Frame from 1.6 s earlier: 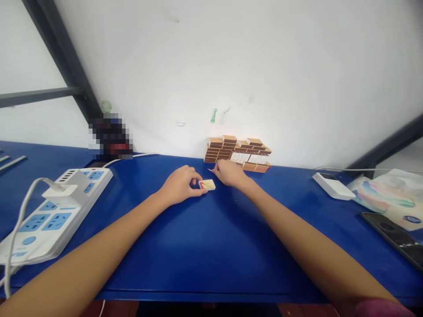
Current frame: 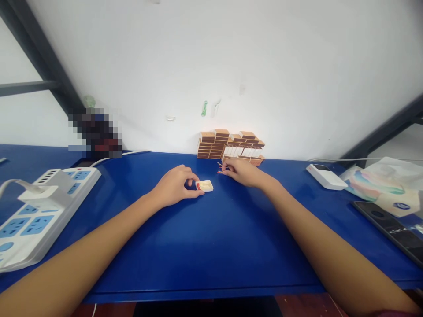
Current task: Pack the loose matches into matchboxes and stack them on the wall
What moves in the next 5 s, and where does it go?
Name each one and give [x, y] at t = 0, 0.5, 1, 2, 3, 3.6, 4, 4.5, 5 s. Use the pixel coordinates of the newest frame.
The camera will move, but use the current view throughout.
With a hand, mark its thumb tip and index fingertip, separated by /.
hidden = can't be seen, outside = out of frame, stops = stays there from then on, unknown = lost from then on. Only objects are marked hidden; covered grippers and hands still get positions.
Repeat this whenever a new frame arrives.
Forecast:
red-tipped wooden match: [220, 173] [220, 180] [206, 187] hidden hidden hidden hidden hidden hidden
right hand: [223, 172]/[224, 174] [223, 178]/[226, 180] [207, 187]/[209, 188] [215, 182]/[218, 184] [219, 169]/[214, 170] [241, 163]/[244, 167] [231, 173]/[236, 177] [230, 168]/[229, 172] [235, 171]/[236, 174]

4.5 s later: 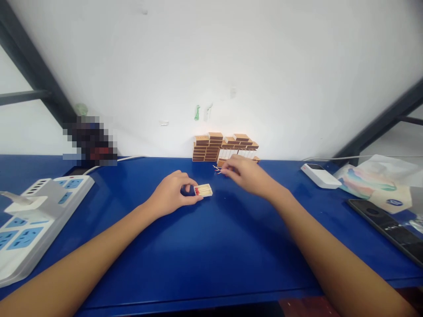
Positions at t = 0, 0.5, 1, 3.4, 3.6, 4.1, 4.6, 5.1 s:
red-tipped wooden match: hidden [227, 175] [205, 192] hidden hidden hidden hidden hidden
right hand: [224, 171]/[224, 175] [230, 174]/[231, 177] [210, 191]/[212, 193] unknown

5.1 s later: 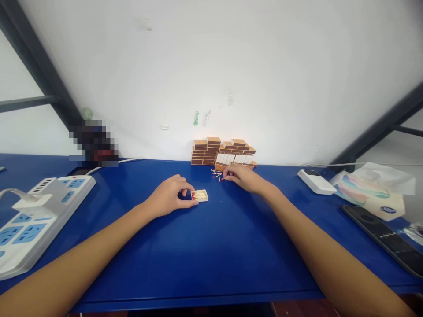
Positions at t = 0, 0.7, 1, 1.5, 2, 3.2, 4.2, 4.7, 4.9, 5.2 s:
red-tipped wooden match: [224, 179] [225, 181] [201, 193] hidden hidden hidden hidden hidden hidden hidden
red-tipped wooden match: hidden hidden hidden hidden hidden hidden [216, 173] [216, 179] [202, 190] [200, 192]
right hand: [225, 176]/[224, 178] [227, 179]/[229, 182] [206, 190]/[207, 192] [208, 187]/[208, 189] [222, 177]/[217, 175] [223, 177]/[224, 179] [219, 174]/[219, 176] [219, 178]/[220, 180] [207, 189]/[208, 190] [205, 192]/[205, 194]

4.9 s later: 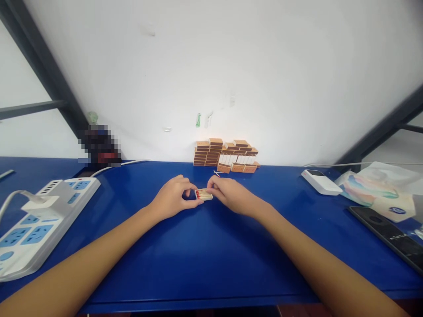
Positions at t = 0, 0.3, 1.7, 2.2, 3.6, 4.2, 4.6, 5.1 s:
red-tipped wooden match: [216, 173] [216, 173] [215, 175] [217, 178] [216, 186] [214, 184] [211, 182] [206, 183]
right hand: [210, 190]/[211, 191] [208, 193]/[209, 195] [219, 174]/[220, 175] [220, 177]/[222, 179] [215, 183]/[219, 186] [216, 179]/[213, 175] [211, 176]/[211, 180] [207, 176]/[206, 179]

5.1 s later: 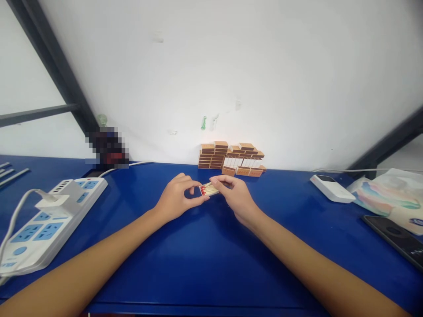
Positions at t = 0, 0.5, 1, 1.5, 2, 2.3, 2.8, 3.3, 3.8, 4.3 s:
matchbox inner tray: [209, 189] [210, 192] [209, 189] [207, 188] [210, 190] [210, 188] [208, 188] [206, 180] [205, 181] hidden
orange matchbox sleeve: [262, 169] [262, 169] [262, 169] [262, 169] [262, 169] [262, 169] [264, 167] [254, 157] [219, 176] [206, 183]
left hand: [207, 196]/[204, 190] [209, 198]/[206, 189] [208, 195]/[206, 187] [206, 195]/[206, 184] [207, 197]/[207, 186] [207, 194]/[207, 185] [205, 193]/[205, 184] [203, 188]/[201, 176] [204, 189]/[201, 177] [201, 188]/[196, 177]
right hand: [211, 179]/[210, 181] [211, 184]/[211, 181] [211, 182]/[213, 181] [210, 184]/[212, 186] [211, 185]/[214, 184] [217, 177]/[218, 180] [266, 164]/[268, 167] [259, 153]/[260, 163] [223, 174]/[219, 170] [215, 185]/[211, 173]

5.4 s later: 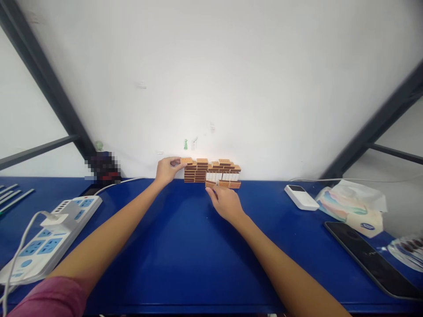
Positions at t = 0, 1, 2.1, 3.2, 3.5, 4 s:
left hand: [187, 164]/[183, 160] [179, 200]/[170, 205] [182, 201]/[178, 201] stops
right hand: [208, 189]/[211, 196] [212, 196]/[215, 197] [224, 185]/[229, 190] [204, 171]/[202, 160] [202, 173]/[204, 163] [204, 176]/[205, 168]

